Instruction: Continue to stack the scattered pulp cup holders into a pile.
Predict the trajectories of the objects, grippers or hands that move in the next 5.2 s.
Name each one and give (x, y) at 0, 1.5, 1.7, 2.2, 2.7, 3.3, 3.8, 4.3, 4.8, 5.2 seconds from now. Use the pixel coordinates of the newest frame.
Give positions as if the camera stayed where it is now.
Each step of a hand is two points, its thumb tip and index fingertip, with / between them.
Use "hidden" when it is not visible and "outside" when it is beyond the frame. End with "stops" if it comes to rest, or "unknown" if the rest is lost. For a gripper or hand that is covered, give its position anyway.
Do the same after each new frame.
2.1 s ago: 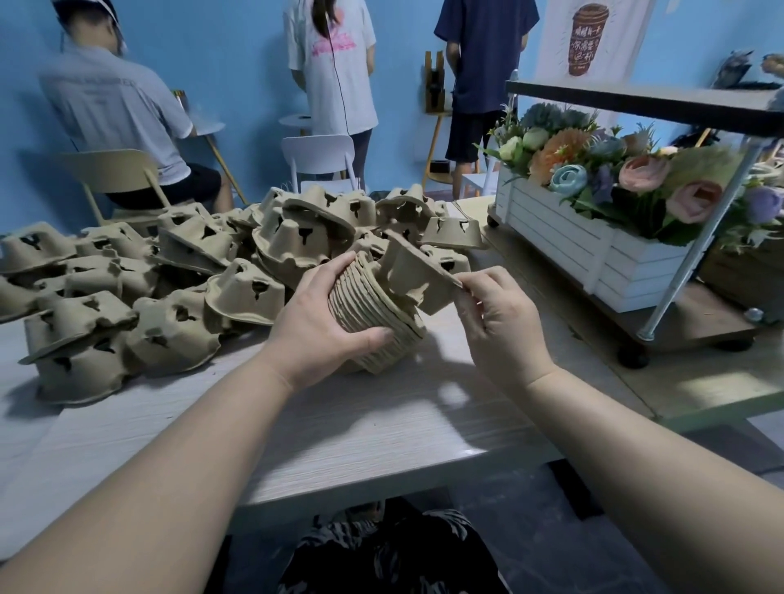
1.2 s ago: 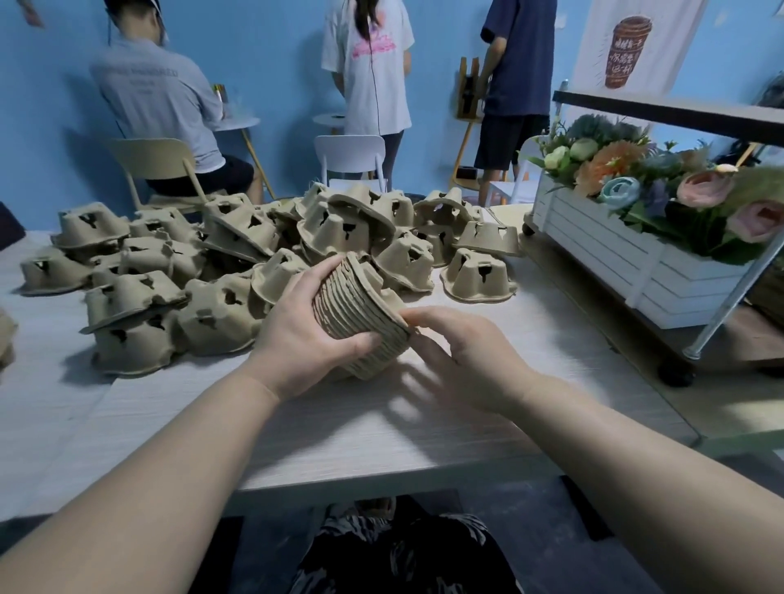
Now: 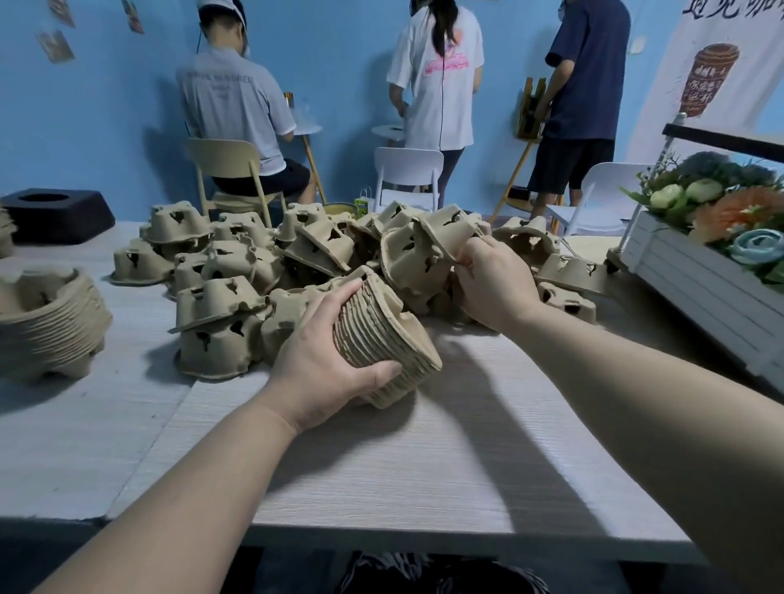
stack of nested pulp cup holders: (382, 339) (408, 362) (408, 362) (406, 363) (366, 351) stops
brown pulp cup holder: (451, 235) (505, 313) (496, 304) (431, 338) hidden hidden hidden hidden hidden hidden
brown pulp cup holder: (410, 257) (410, 257) (410, 257) (410, 257) (424, 293) (438, 296) (449, 316) (466, 279) (401, 316) (390, 316)
left hand: (398, 370)/(368, 277) (423, 392)/(389, 289) (421, 393)/(387, 289) (420, 392)/(385, 286) (377, 384)/(338, 286) (377, 387)/(345, 287) stops
right hand: (462, 260)/(462, 261) (550, 312)/(539, 301) (536, 308)/(528, 296) (469, 368)/(451, 352) (444, 314)/(451, 271) (453, 303)/(460, 295) (468, 328)/(449, 299) (497, 287)/(497, 283) (440, 341)/(439, 334) (429, 361)/(417, 349)

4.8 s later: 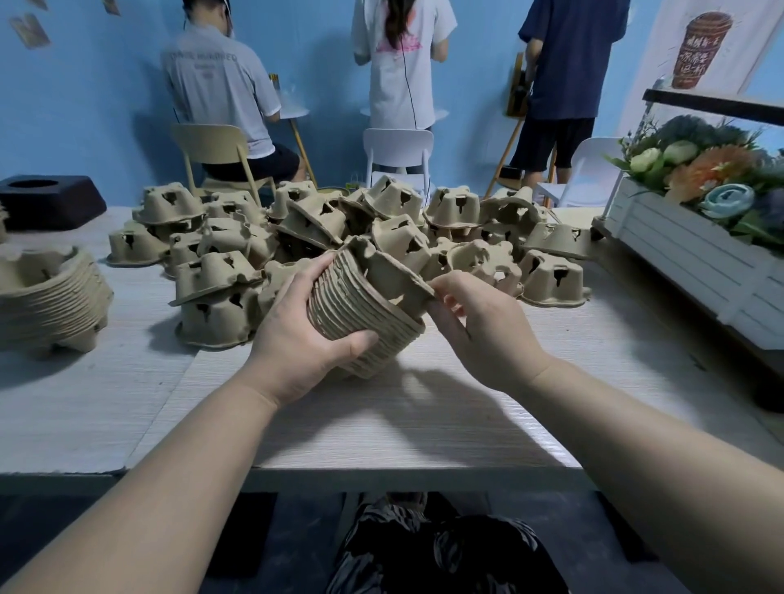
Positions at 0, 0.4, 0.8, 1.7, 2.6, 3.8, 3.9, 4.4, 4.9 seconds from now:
stack of nested pulp cup holders: (363, 314) (360, 312) (363, 315) (364, 314) (401, 308) (430, 296) stops
brown pulp cup holder: (392, 277) (382, 278) (392, 261) (387, 257) (427, 286) hidden hidden hidden hidden
brown pulp cup holder: (485, 263) (485, 263) (485, 263) (485, 263) (485, 263) (551, 296) (548, 298) (537, 292) (543, 258)
left hand: (372, 339)/(339, 250) (374, 338)/(337, 249) (375, 339)/(338, 248) (385, 341)/(339, 253) (409, 340)/(381, 251) (444, 320)/(402, 243) stops
right hand: (429, 298)/(429, 293) (420, 318)/(409, 309) (442, 260)/(432, 247) (414, 272)/(409, 243) (462, 288)/(461, 267) (522, 313)/(529, 242) (520, 317)/(527, 259) (532, 314)/(531, 297) (547, 292)/(546, 293)

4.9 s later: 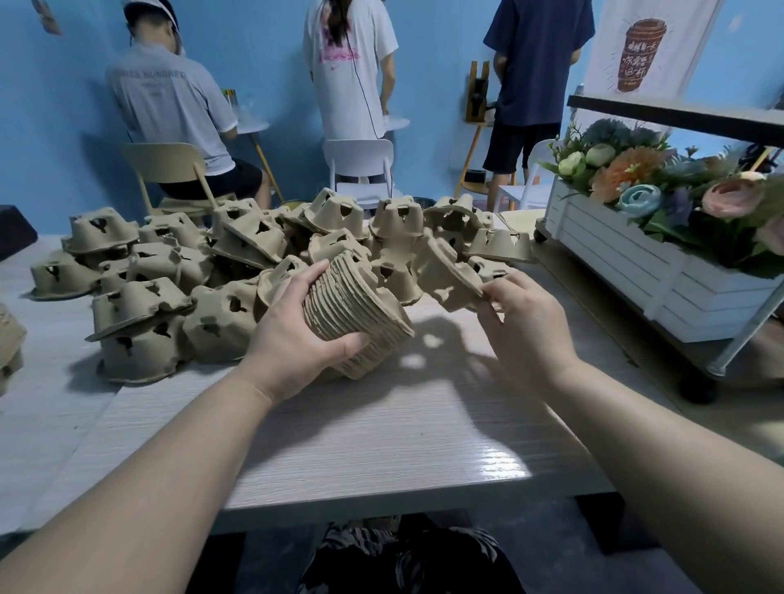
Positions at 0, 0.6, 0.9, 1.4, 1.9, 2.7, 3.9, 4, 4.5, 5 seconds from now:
stack of nested pulp cup holders: (358, 315) (358, 316) (355, 313) (411, 301) stops
brown pulp cup holder: (446, 272) (382, 286) (377, 293) hidden hidden hidden hidden hidden hidden hidden
brown pulp cup holder: (490, 269) (490, 269) (490, 269) (483, 283) (487, 305) (485, 308) (514, 318) (521, 312) (518, 322) (482, 258)
left hand: (367, 340)/(330, 258) (366, 339)/(330, 258) (362, 342)/(330, 258) (421, 326)/(387, 248) stops
right hand: (479, 300)/(479, 301) (425, 312)/(412, 306) (418, 329)/(406, 318) (477, 287)/(477, 257) (483, 308)/(481, 301) (473, 303)/(484, 275) (540, 284)/(529, 275) (560, 281)/(557, 259) (552, 296)/(536, 292) (523, 280)/(515, 272)

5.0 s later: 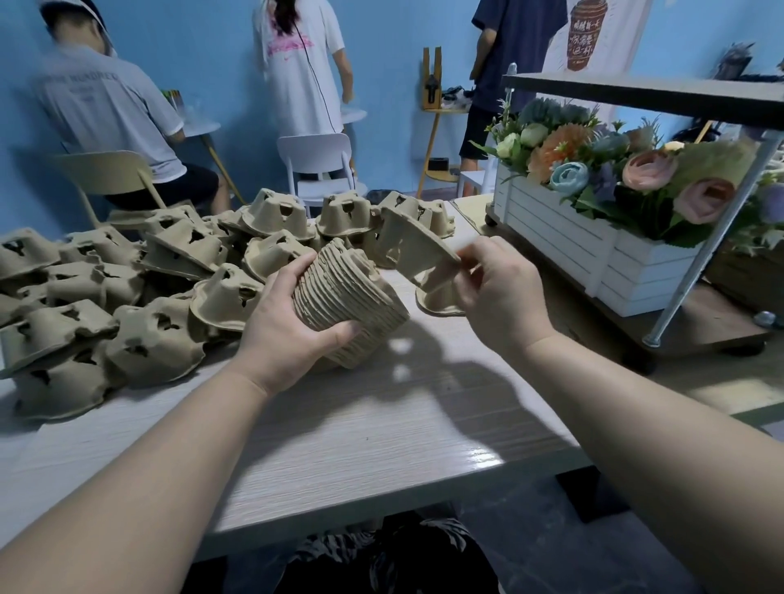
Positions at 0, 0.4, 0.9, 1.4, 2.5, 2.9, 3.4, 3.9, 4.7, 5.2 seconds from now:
stack of nested pulp cup holders: (349, 304) (348, 303) (350, 301) (351, 301) (350, 301) (346, 299) (333, 296) (295, 305) (339, 293) (337, 292)
brown pulp cup holder: (416, 250) (371, 271) hidden hidden hidden hidden hidden hidden hidden hidden
brown pulp cup holder: (440, 298) (440, 298) (441, 285) (443, 302) (423, 276) (389, 232) (343, 257) hidden hidden hidden
brown pulp cup holder: (228, 296) (228, 296) (228, 296) (228, 296) (228, 296) (228, 296) (228, 296) (228, 296) (248, 302) (250, 302)
left hand: (354, 328)/(317, 251) (353, 328)/(316, 251) (354, 328)/(316, 250) (356, 329)/(318, 251) (354, 327)/(315, 249) (350, 328)/(310, 251) (340, 329)/(297, 251) (304, 340)/(242, 268) (245, 315)/(226, 260) (237, 297)/(220, 285)
right hand: (461, 269)/(453, 261) (406, 292)/(395, 284) (446, 285)/(456, 239) (430, 305)/(429, 270) (439, 296)/(439, 283) (430, 259)/(427, 263) (413, 291)/(385, 287) (311, 345)/(342, 263) (342, 281)/(366, 221) (344, 280)/(364, 225)

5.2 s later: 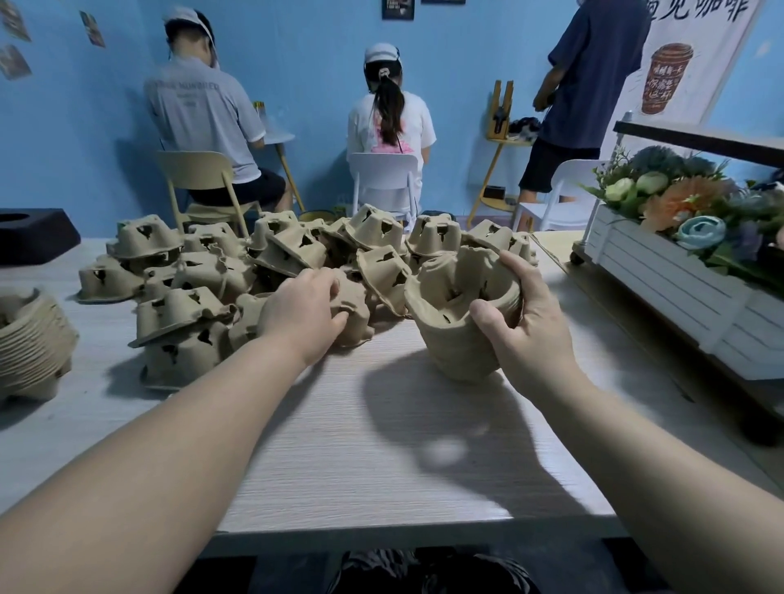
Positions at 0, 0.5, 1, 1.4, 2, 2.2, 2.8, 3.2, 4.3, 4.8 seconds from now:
brown pulp cup holder: (347, 309) (349, 304) (349, 327) (361, 338) (363, 251) (444, 271) (463, 279) hidden hidden hidden
brown pulp cup holder: (385, 278) (385, 278) (385, 278) (385, 278) (385, 278) (385, 278) (385, 278) (382, 278) (436, 276) (449, 280)
left hand: (348, 303)/(335, 291) (331, 287)/(324, 301) (347, 306)/(327, 310) (354, 340)/(362, 295) (344, 269)/(340, 270) (417, 292)/(415, 283) (436, 319)/(434, 298) (377, 266)/(347, 242) (398, 315)/(407, 297) (415, 325)/(427, 301)
right hand: (477, 305)/(493, 253) (471, 308)/(486, 256) (464, 311)/(477, 256) (466, 310)/(480, 255) (462, 309)/(480, 256) (463, 308)/(483, 256) (478, 301)/(508, 235) (476, 297)/(493, 245) (446, 301)/(469, 247) (467, 281)/(474, 245)

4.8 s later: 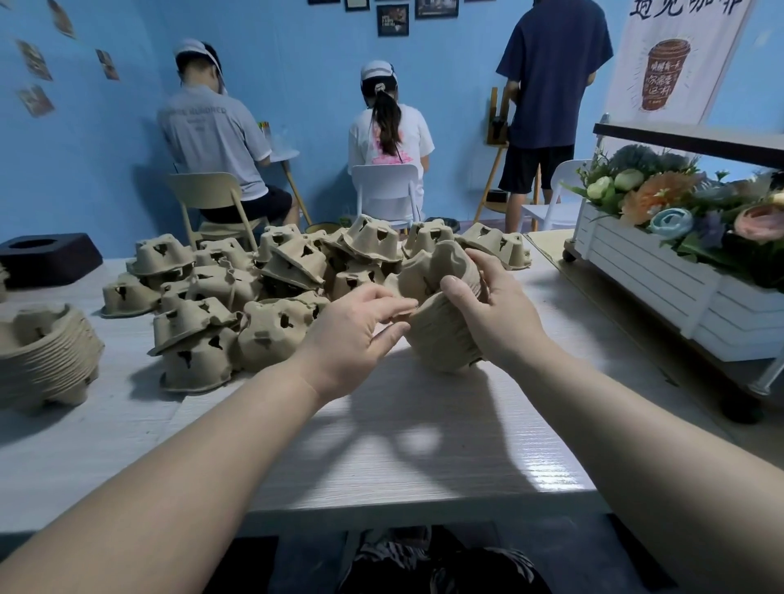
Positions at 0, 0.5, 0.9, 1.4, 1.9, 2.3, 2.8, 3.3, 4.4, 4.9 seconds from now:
stack of nested pulp cup holders: (441, 309) (415, 314) (417, 315) (418, 315) (411, 317) (419, 314) (428, 312) (433, 315) (418, 306) (414, 309)
brown pulp cup holder: (273, 333) (278, 330) (293, 336) (307, 324) (323, 340) (318, 328) (369, 247) (418, 277) hidden hidden
brown pulp cup holder: (314, 306) (314, 306) (314, 306) (314, 306) (314, 306) (314, 306) (314, 306) (314, 306) (308, 318) (317, 339)
left hand: (404, 322)/(415, 300) (303, 347)/(278, 301) (294, 337)/(288, 297) (284, 319)/(297, 330) (312, 302)/(297, 310) (288, 306)/(281, 294) (336, 278)/(335, 254) (383, 280)/(387, 288) (321, 314)/(294, 284) (326, 336)/(306, 318)
right hand: (447, 279)/(457, 246) (415, 292)/(432, 251) (426, 293)/(437, 252) (424, 294)/(438, 254) (417, 300)/(430, 254) (424, 295)/(441, 252) (435, 289)/(456, 243) (439, 288)/(448, 242) (429, 280)/(437, 238) (428, 289)/(433, 244)

